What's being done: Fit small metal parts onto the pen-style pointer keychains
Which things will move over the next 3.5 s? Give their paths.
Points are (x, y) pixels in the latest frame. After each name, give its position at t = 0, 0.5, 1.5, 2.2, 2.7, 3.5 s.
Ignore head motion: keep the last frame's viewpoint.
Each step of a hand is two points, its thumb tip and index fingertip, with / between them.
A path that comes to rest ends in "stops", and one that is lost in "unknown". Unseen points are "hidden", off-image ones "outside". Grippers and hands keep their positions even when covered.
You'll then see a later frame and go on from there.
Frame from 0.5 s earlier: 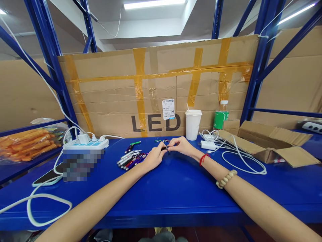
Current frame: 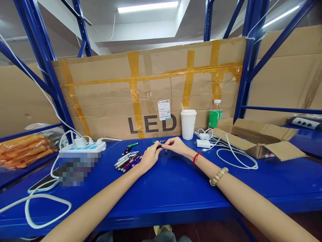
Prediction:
dark pen-style pointer keychain: (159, 147) (160, 146) (160, 147) (160, 150) (160, 151) (164, 157)
left hand: (162, 147)/(162, 149) (162, 147)/(165, 144) (160, 148)/(161, 148) (161, 150)/(162, 151) (162, 153)/(163, 152) (167, 159)/(168, 158)
right hand: (161, 146)/(165, 149) (161, 144)/(165, 149) (164, 143)/(166, 147) (164, 151)/(163, 151) (166, 151)/(163, 151) (162, 144)/(167, 148)

